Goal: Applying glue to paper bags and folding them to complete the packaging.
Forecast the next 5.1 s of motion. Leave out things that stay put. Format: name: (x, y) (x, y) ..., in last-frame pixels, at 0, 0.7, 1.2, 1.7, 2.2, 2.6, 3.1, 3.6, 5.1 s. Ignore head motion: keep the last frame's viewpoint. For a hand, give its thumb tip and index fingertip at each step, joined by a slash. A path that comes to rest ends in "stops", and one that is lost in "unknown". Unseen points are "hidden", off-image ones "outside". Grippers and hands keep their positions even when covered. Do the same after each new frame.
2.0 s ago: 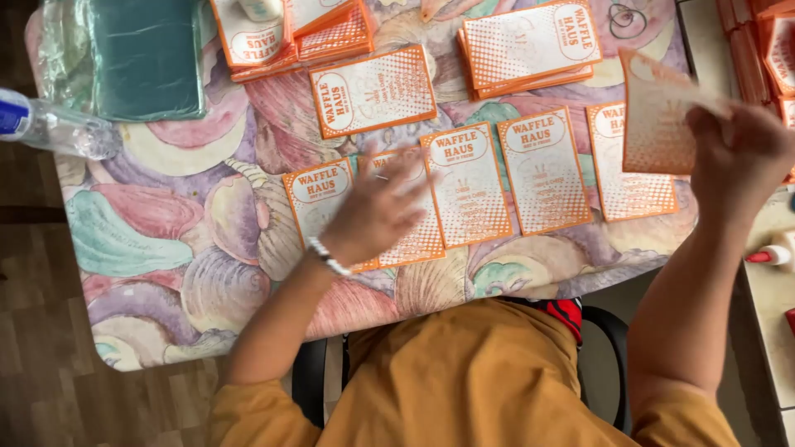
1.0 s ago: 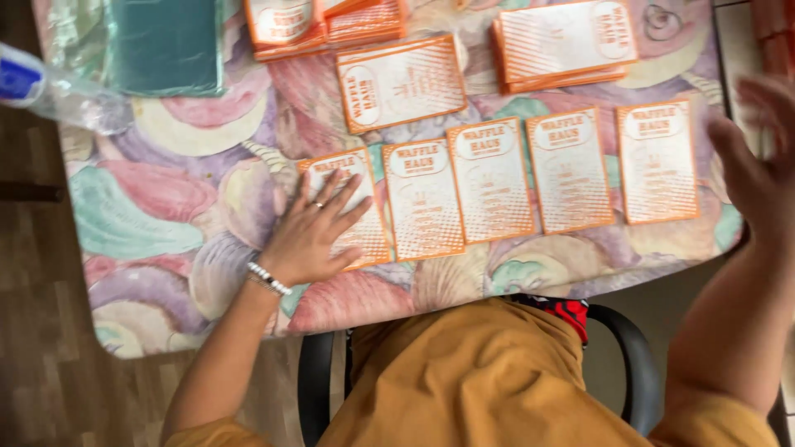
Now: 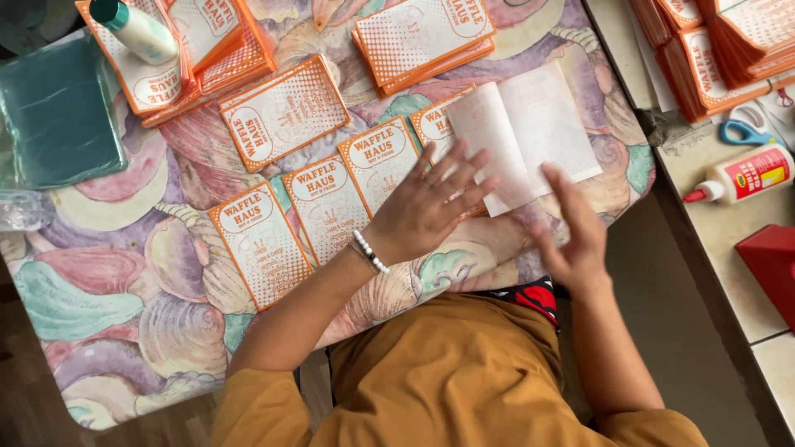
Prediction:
white glue bottle with red nozzle: (745, 175) (740, 174) (757, 173) (650, 199) (548, 224) (555, 229) (546, 225) (565, 220) (639, 200)
left hand: (466, 203)/(502, 181) (473, 249)/(491, 211) (466, 253)/(484, 222) (479, 252)/(496, 223) (478, 255)/(496, 225) (477, 254)/(495, 222) (476, 253)/(495, 222) (476, 256)/(496, 221) (480, 248)/(496, 222)
right hand: (532, 224)/(557, 174) (727, 167)/(762, 189) (731, 174)/(750, 190) unknown

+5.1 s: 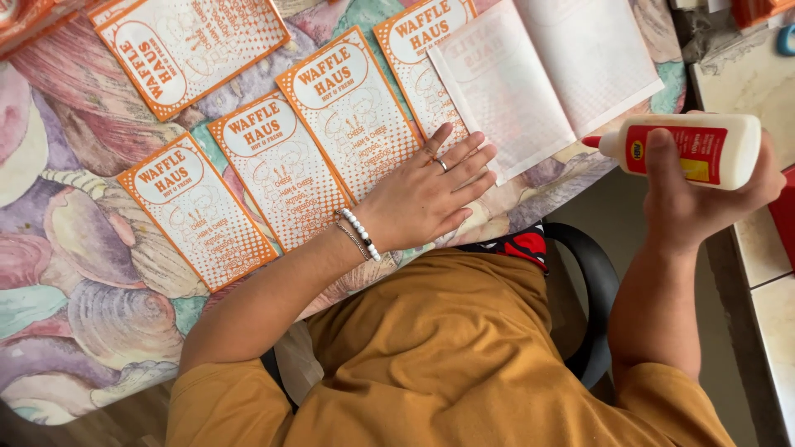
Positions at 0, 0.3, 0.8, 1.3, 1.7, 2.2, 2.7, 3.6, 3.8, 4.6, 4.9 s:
orange and white Waffle Haus paper bag: (547, 72) (550, 70) (532, 92) (510, 93) (508, 91) stops
white glue bottle with red nozzle: (683, 150) (672, 137) (756, 142) (779, 139) (611, 197) (570, 200) (559, 205) (618, 178) (626, 175) (660, 159) (687, 147)
left hand: (474, 209)/(494, 176) (476, 210)/(496, 177) (507, 212)/(538, 182) (507, 164)/(525, 131) (497, 183)/(508, 141) (488, 187)/(502, 138) stops
right hand: (654, 130)/(741, 131) (643, 124)/(725, 121) (785, 127)/(790, 135) (786, 124)/(783, 136) (585, 184)/(626, 186) (539, 188)/(577, 188) (534, 189)/(572, 185) (589, 162)/(634, 171) (603, 165)/(681, 171) (640, 142)/(723, 147) (670, 127)/(755, 138)

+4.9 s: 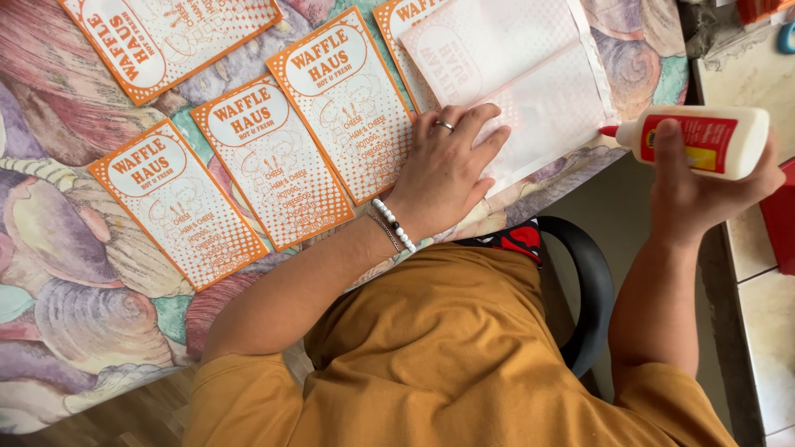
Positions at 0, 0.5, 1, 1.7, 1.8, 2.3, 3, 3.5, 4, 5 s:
orange and white Waffle Haus paper bag: (512, 78) (516, 78) (527, 74) (592, 142) (585, 140) (568, 164) (587, 226) (562, 258) (522, 203) (570, 183)
white glue bottle with red nozzle: (696, 140) (721, 135) (783, 86) outside stops
left hand: (491, 182)/(506, 130) (492, 181)/(509, 132) (474, 83)/outside (558, 176)/(609, 144) (575, 190)/(608, 151) (566, 213)/(567, 173) (555, 212)/(552, 194) (530, 227)/(526, 218) (471, 200)/(473, 191) (458, 176)/(460, 167)
right hand: (677, 120)/(765, 133) (707, 108)/(739, 115) (792, 62)/outside outside (707, 163)/(756, 145) (579, 163)/(667, 135) (614, 220)/(768, 144) (612, 235)/(730, 159) (569, 232)/(691, 90) (682, 150)/outside

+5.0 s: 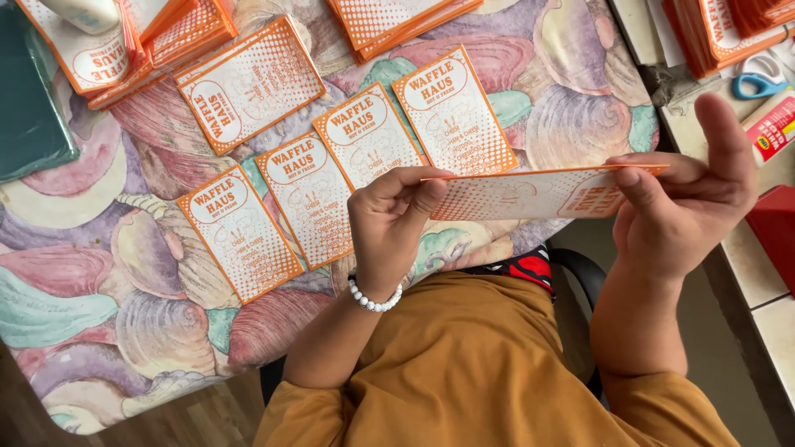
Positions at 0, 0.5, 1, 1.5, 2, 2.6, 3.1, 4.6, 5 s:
orange and white Waffle Haus paper bag: (534, 192) (535, 199) (556, 189) (551, 190) (551, 186) (548, 184) (596, 154) hidden hidden
orange and white Waffle Haus paper bag: (455, 117) (455, 117) (455, 117) (455, 117) (455, 117) (455, 117) (455, 117) (518, 108) (528, 113)
left hand: (441, 184)/(446, 180) (436, 185)/(441, 178) (506, 224)/(515, 187) (515, 248)/(515, 196) (503, 250)/(506, 199) (512, 250)/(505, 198) (505, 210)/(517, 183) (474, 191)/(461, 189) (471, 193)/(484, 170)
right hand: (627, 168)/(713, 107) (639, 169)/(734, 117) (590, 137)/(600, 117) (550, 189)/(540, 155) (598, 151)/(591, 132) (614, 159)/(614, 132) (616, 174)/(687, 112) (613, 128)/(631, 115) (646, 134)/(664, 114)

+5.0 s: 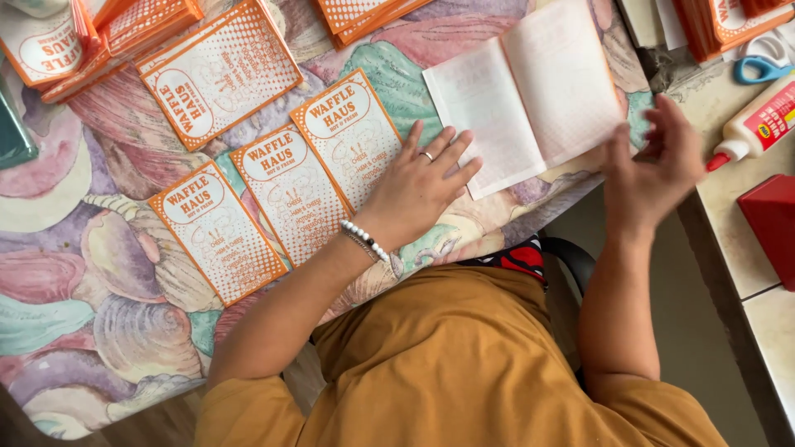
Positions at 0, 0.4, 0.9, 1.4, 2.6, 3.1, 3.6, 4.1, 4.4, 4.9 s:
white glue bottle with red nozzle: (760, 122) (713, 149) (653, 182) (595, 216) (555, 189) (603, 173) (582, 184) (580, 189) (591, 186) (661, 181)
left hand: (464, 186)/(478, 162) (464, 193)/(462, 174) (471, 191)/(480, 151) (473, 189)/(486, 147) (472, 187)/(483, 145) (469, 190)/(546, 112) (468, 193)/(549, 108) (468, 193)/(551, 108) (466, 193)/(549, 108) (469, 196)/(543, 102)

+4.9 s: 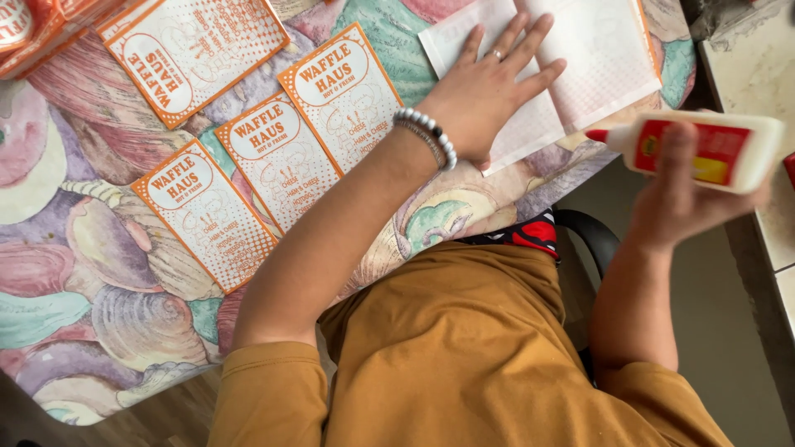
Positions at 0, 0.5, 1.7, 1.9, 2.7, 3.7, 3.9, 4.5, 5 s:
orange and white Waffle Haus paper bag: (544, 68) (538, 67) (494, 92) (492, 87) stops
white glue bottle with red nozzle: (696, 150) (763, 164) (537, 196) (545, 196) (551, 190) (591, 175) (570, 187) (636, 159) (658, 152)
left hand: (478, 171)/(562, 62) (518, 35)/outside (465, 178)/(449, 110) (468, 183)/(447, 114) (464, 186)/(448, 111) stops
right hand: (684, 128)/(749, 144) outside (509, 187)/(538, 172) (517, 179)/(547, 173) (525, 173)/(553, 169) (572, 162)/(635, 170) (553, 170)/(604, 166) (616, 144)/(679, 154) (644, 136)/(708, 149)

